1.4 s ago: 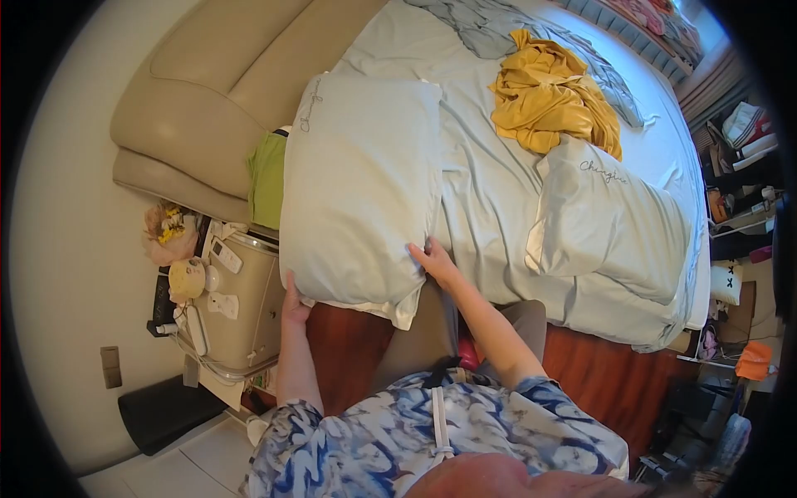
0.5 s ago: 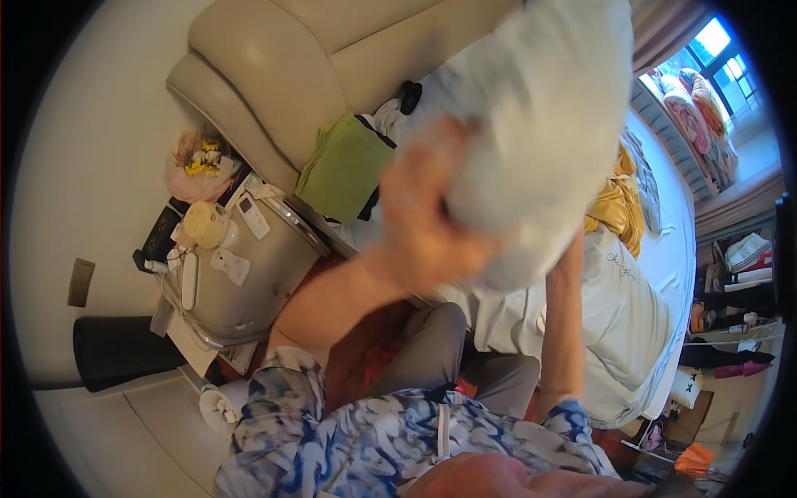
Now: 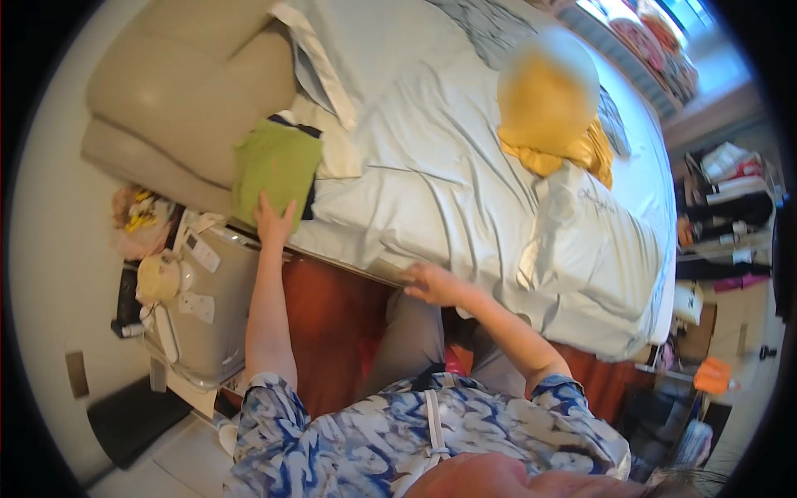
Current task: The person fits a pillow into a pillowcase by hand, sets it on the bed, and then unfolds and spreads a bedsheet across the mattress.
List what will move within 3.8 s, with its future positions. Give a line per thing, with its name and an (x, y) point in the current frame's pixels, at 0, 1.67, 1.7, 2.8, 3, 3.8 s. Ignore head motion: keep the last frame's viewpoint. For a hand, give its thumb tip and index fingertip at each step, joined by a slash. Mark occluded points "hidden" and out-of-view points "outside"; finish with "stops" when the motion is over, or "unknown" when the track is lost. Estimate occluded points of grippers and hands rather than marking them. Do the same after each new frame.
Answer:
pillow in pale blue pillowcase: (590, 237) (556, 308) (549, 305) (549, 280) (620, 226) (495, 292)
left hand: (293, 204)/(261, 190) (429, 264)/(433, 261) (411, 269)/(413, 262) (458, 204)/(430, 155) (333, 110)/(324, 97) (457, 349)/(462, 332)
right hand: (407, 291)/(400, 273) (479, 362)/(468, 364) (462, 374)/(454, 378) (611, 315)/(610, 307) (652, 327)/(661, 322) (507, 385)/(512, 376)

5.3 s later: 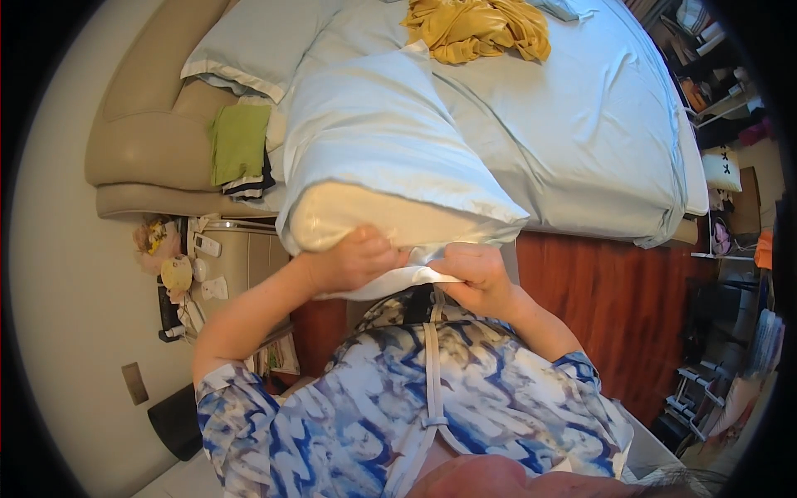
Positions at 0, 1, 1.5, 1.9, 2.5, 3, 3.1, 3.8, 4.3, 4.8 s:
pillow in pale blue pillowcase: (386, 168) (381, 162) (388, 148) (396, 141) (398, 143) (401, 161) (400, 158) (389, 181) (385, 180) (407, 195)
left hand: (385, 268)/(409, 254) (388, 276)/(385, 263) (391, 249)/(389, 235) (396, 241)/(397, 227) (398, 235)/(401, 227) (394, 268)/(389, 272) (388, 278)/(380, 281) (329, 290)/(321, 286) (323, 245)/(310, 236) (306, 313)/(316, 300)
right hand: (437, 281)/(430, 272) (417, 296)/(413, 286) (408, 249)/(407, 238) (432, 244)/(429, 225) (409, 219)/(408, 207) (421, 283)/(431, 277) (426, 282)/(433, 274) (478, 261)/(492, 253) (473, 235)/(480, 229) (540, 256)/(536, 231)

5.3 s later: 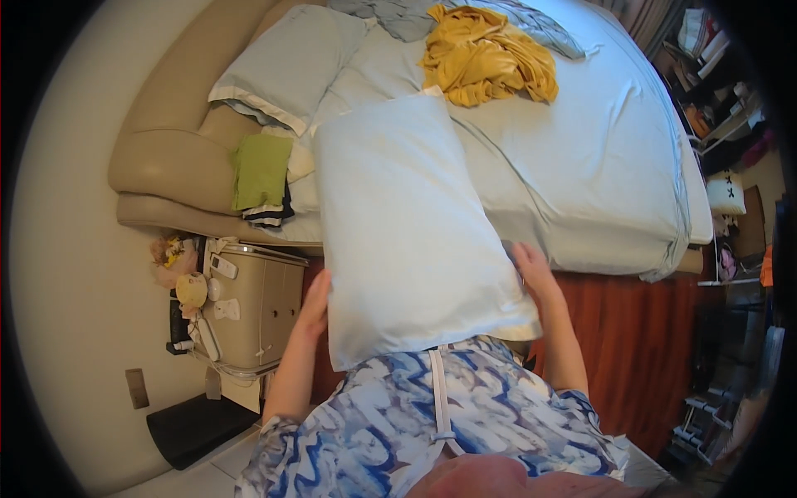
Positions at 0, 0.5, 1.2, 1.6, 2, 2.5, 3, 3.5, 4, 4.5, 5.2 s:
pillow in pale blue pillowcase: (411, 230) (423, 216) (524, 205) (481, 205) (342, 130) (293, 69) (303, 80) stops
yellow bedsheet: (486, 57) (486, 57) (486, 57) (486, 57) (486, 57) (486, 57) (475, 64) (456, 106) (491, 118) (455, 151) hidden
left hand: (329, 272)/(342, 268) (413, 205)/(404, 184) (453, 235)/(452, 237) (427, 188)/(421, 173) (257, 61)/(253, 38) (319, 132)/(316, 102) (312, 120)/(301, 103) (418, 211)/(423, 212) (404, 279)/(408, 279) (285, 119)/(280, 114) (246, 214)/(251, 218)
right hand: (516, 248)/(513, 248) (484, 245)/(478, 239) (602, 251)/(580, 242) (545, 256)/(533, 242) (443, 198)/(440, 175) (421, 174)/(425, 154) (497, 79)/(497, 84) (442, 258)/(431, 260) (493, 203)/(505, 190) (555, 132)/(559, 137) (665, 278)/(659, 274)

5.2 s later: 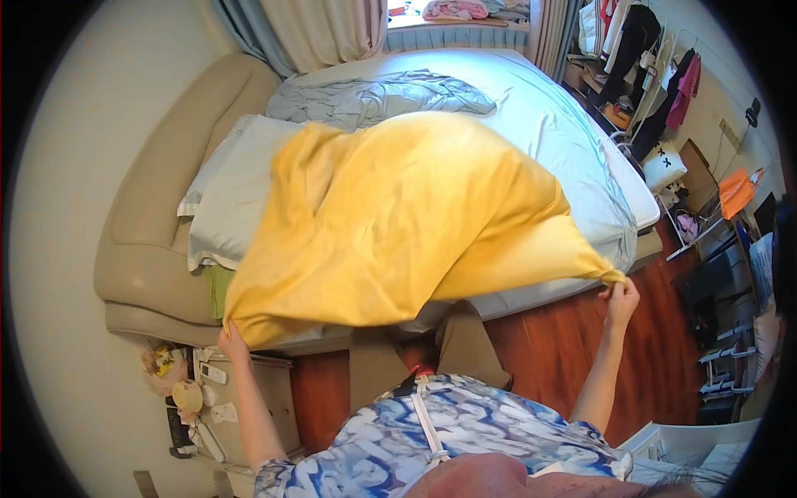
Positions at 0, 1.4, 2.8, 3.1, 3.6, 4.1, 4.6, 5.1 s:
yellow bedsheet: (405, 218) (406, 242) (453, 234) (465, 270) (410, 244) (404, 246) (397, 256) (420, 242)
left hand: (231, 318)/(235, 321) (256, 243)/(254, 248) (340, 232)/(341, 219) (186, 196)/(201, 192) (215, 241)/(225, 239) (257, 255)/(258, 269) (306, 281)/(292, 276) (371, 332)/(370, 318)
right hand: (612, 275)/(605, 274) (682, 289)/(678, 277) (634, 283)/(633, 266) (684, 295)/(684, 286) (591, 264)/(590, 264) (577, 272)/(569, 273) (541, 281)/(539, 284) (423, 330)/(422, 320)

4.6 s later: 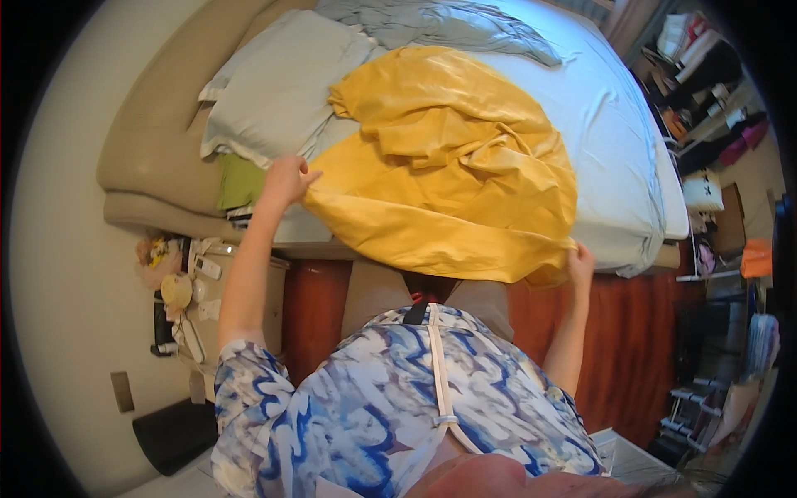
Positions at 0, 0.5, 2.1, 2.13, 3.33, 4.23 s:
yellow bedsheet: (442, 168) (462, 157) (447, 186) (446, 187) (416, 155) (435, 108)
left hand: (328, 178)/(313, 169) (391, 245)/(394, 230) (329, 220)/(331, 210) (364, 231)/(365, 222) (368, 253)/(374, 256) (386, 241)/(391, 242)
right hand: (571, 246)/(568, 248) (447, 258)/(449, 246) (448, 252)/(449, 263) (419, 260)/(426, 273) (413, 165)/(408, 172) (463, 175)/(460, 158)

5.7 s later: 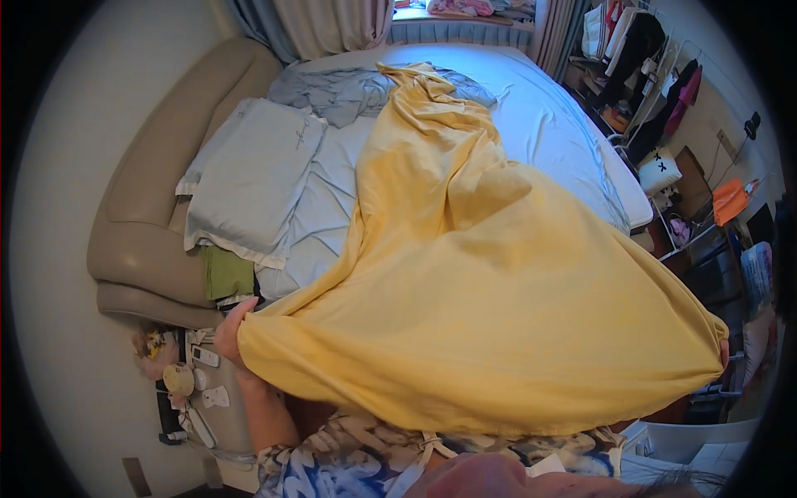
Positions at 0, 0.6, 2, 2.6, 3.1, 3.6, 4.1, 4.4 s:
yellow bedsheet: (467, 274) (371, 230) (418, 222) (445, 233) (429, 220) (417, 228) (410, 228) (437, 242)
left hand: (259, 312)/(250, 301) (156, 337)/(147, 335) (328, 339)/(330, 331) (366, 305)/(374, 294) (381, 319)/(379, 320) (334, 336)/(333, 331) (320, 358)/(321, 352) (353, 334)/(356, 332)
right hand: (520, 129)/(526, 115) (478, 253)/(473, 254) (546, 219)/(540, 214) (628, 248)/(625, 235) (406, 317)/(404, 308) (423, 276)/(420, 264) (455, 265)/(456, 248) (633, 263)/(628, 251)

